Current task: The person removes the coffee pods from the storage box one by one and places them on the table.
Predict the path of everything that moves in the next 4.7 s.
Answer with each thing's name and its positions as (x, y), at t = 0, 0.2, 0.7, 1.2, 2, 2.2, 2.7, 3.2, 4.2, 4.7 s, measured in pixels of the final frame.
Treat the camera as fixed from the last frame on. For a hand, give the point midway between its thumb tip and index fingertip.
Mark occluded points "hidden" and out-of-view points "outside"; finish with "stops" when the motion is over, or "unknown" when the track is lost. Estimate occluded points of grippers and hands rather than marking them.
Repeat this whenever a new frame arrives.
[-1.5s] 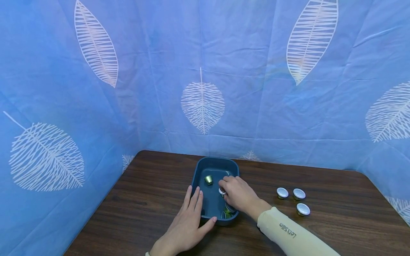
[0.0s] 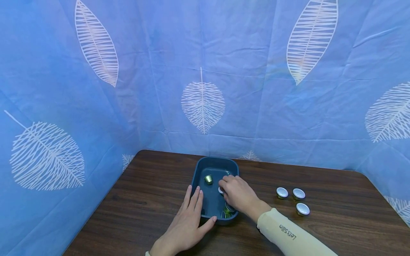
green coffee pod with white lid: (221, 191) (221, 191) (221, 191) (221, 191) (221, 185) (224, 179) (237, 179) (245, 185) (255, 207) (259, 207)
right hand: (225, 192) (225, 192) (225, 193) (224, 192) (226, 188) (230, 184) (243, 184) (251, 190) (261, 211) (266, 213)

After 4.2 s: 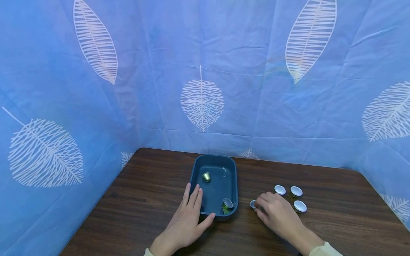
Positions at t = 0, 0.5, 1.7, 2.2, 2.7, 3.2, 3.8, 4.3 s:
green coffee pod with white lid: (254, 205) (258, 205) (269, 204) (278, 204) (280, 204) stops
right hand: (259, 209) (264, 211) (274, 212) (283, 213) (285, 212) (294, 197) (292, 184) (288, 211)

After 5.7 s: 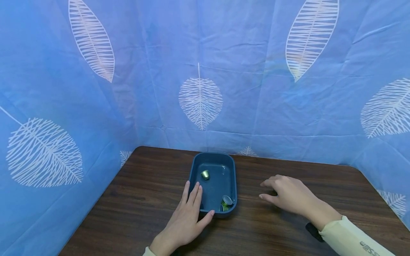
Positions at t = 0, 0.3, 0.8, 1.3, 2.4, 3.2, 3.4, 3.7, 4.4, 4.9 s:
right hand: (265, 193) (252, 188) (236, 188) (227, 193) (224, 205) (225, 207) (225, 206) (226, 207) stops

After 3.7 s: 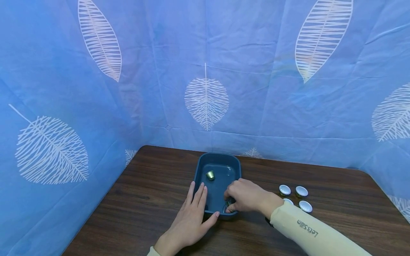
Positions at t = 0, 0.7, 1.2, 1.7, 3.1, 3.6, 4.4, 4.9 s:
green coffee pod with white lid: (230, 202) (230, 202) (231, 202) (231, 204) (227, 201) (229, 202) (245, 189) (253, 193)
right hand: (231, 208) (232, 209) (233, 208) (234, 204) (229, 202) (229, 200) (247, 187) (256, 190)

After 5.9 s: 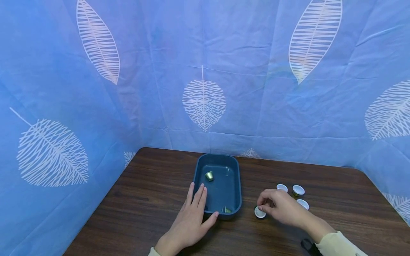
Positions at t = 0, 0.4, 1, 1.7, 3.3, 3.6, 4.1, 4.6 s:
green coffee pod with white lid: (260, 212) (261, 217) (258, 211) (257, 212) (269, 209) (268, 205) (267, 202) (265, 199)
right hand: (262, 209) (263, 214) (262, 208) (262, 212) (273, 216) (272, 211) (271, 208) (271, 206)

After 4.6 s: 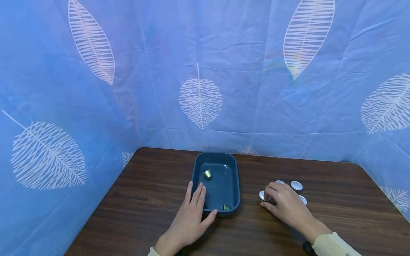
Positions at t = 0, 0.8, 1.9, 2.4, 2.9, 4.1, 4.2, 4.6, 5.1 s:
right hand: (269, 203) (285, 203) (276, 199) (254, 187) (239, 183) (216, 181) (215, 180) stops

